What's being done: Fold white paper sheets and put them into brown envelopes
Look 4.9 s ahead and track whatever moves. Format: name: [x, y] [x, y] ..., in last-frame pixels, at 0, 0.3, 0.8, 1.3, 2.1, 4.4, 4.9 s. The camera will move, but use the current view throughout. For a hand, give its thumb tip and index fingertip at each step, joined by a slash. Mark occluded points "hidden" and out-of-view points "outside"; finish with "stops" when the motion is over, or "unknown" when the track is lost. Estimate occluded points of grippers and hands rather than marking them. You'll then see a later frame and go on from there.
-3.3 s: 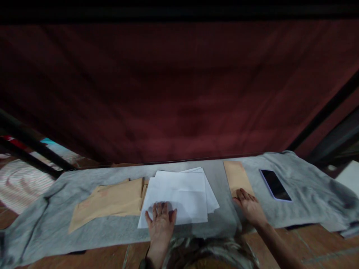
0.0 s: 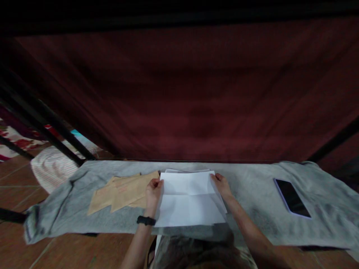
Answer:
creased white paper sheet: [188, 196] [189, 199] [194, 210] [200, 215] [189, 183] hidden [192, 181]
stack of white paper sheets: [193, 194] [191, 196] [191, 209] [195, 217] [187, 185] hidden [192, 183]
brown envelope: [134, 191] [134, 191] [134, 191] [134, 191] [134, 191] hidden [142, 183]
pile of brown envelopes: [122, 194] [122, 194] [122, 194] [122, 194] [122, 194] hidden [145, 191]
left hand: [165, 179]/[161, 183] [164, 197]/[154, 191] [162, 213]/[154, 202] [169, 216]/[166, 209] [174, 183]/[169, 175] unknown
right hand: [211, 176]/[210, 180] [201, 182]/[203, 170] [197, 190]/[196, 183] [204, 199]/[203, 198] [198, 183]/[190, 166] unknown

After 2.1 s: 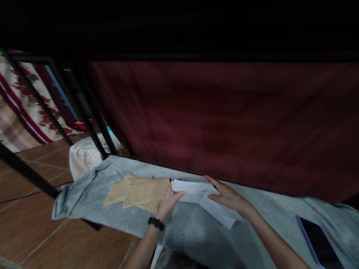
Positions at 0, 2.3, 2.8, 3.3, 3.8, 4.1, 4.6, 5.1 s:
stack of white paper sheets: [202, 197] hidden [202, 198] [200, 207] [200, 209] [200, 209] [200, 209] [205, 203]
brown envelope: [146, 192] hidden [156, 186] [182, 192] [178, 192] stops
pile of brown envelopes: [138, 194] hidden [158, 194] [178, 202] stops

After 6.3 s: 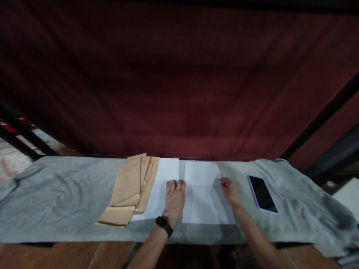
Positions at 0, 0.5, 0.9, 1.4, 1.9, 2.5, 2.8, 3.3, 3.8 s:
creased white paper sheet: [205, 187] [198, 186] [183, 184] [180, 186] stops
stack of white paper sheets: [161, 187] [151, 184] [133, 184] stops
brown envelope: [127, 182] [117, 182] [97, 184] stops
pile of brown envelopes: [129, 191] [120, 190] [100, 191] stops
left hand: [179, 193]/[184, 184] [160, 190]/[166, 181] [142, 191]/[148, 183] [181, 192]/[177, 182] [176, 191]/[174, 179] [174, 197]/[174, 183] [174, 200]/[173, 186] [171, 198]/[169, 185] [180, 197]/[178, 185]
right hand: [222, 185]/[219, 183] [213, 182]/[209, 181] [201, 181]/[197, 180] [196, 181]/[193, 176] [184, 189]/[186, 178] [186, 194]/[187, 182] [185, 200]/[187, 186] [192, 197]/[197, 184] [193, 194]/[195, 185]

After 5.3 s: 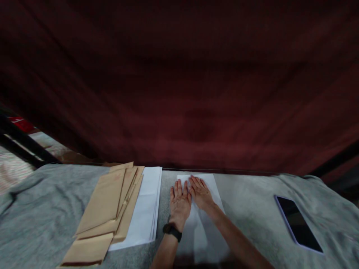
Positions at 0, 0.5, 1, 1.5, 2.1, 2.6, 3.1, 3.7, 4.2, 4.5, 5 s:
left hand: [187, 193]/[186, 182] [189, 194]/[183, 183] [201, 208]/[202, 194] [191, 214]/[187, 199] [196, 232]/[193, 212] [191, 222]/[188, 203] [198, 201]/[199, 188] [189, 195]/[186, 185] [202, 188]/[199, 179] [193, 189]/[190, 178] [197, 206]/[195, 193]
right hand: [191, 188]/[190, 180] [206, 188]/[209, 178] [208, 212]/[205, 198] [213, 216]/[218, 200] [211, 232]/[213, 211] [214, 221]/[214, 205] [200, 201]/[198, 190] [203, 205]/[205, 193] stops

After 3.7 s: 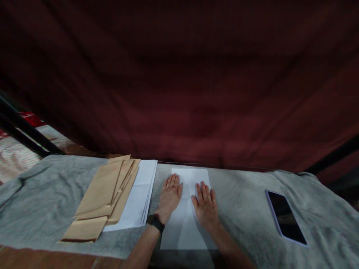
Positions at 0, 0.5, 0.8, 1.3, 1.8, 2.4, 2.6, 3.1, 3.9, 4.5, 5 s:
left hand: [181, 187]/[179, 178] [194, 182]/[193, 173] [185, 182]/[184, 172] [187, 197]/[187, 186] [181, 199]/[179, 185] [185, 217]/[183, 199] [180, 217]/[177, 199] [193, 233]/[196, 212] [190, 226]/[191, 206] [193, 203]/[195, 190] [194, 183]/[193, 173]
right hand: [194, 197]/[197, 186] [194, 198]/[197, 187] [193, 198]/[197, 187] [194, 198]/[197, 187] [201, 200]/[205, 188] [202, 220]/[204, 203] [207, 221]/[210, 203] [197, 230]/[196, 210] [202, 223]/[202, 205] [195, 226]/[196, 207] [195, 225]/[196, 206]

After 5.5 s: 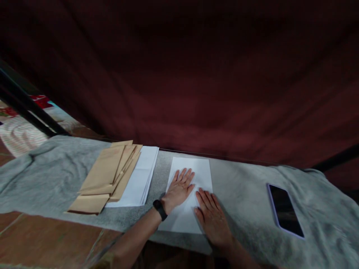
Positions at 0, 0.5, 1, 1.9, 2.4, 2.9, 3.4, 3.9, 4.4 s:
creased white paper sheet: [190, 188] [190, 188] [190, 187] [193, 179] [191, 183] stops
left hand: [194, 186]/[195, 174] [181, 236]/[193, 209] [168, 227]/[189, 210] [171, 188]/[172, 189] [170, 184]/[170, 185] [168, 188]/[172, 178] [171, 193]/[181, 180] [175, 194]/[185, 183] [186, 186]/[187, 177]
right hand: [196, 210]/[196, 194] [217, 208]/[205, 194] [224, 214]/[206, 196] [214, 194]/[212, 201] [212, 189]/[210, 191] [212, 191]/[211, 185] [212, 191]/[213, 183] [210, 191]/[209, 184] [190, 195]/[189, 183]

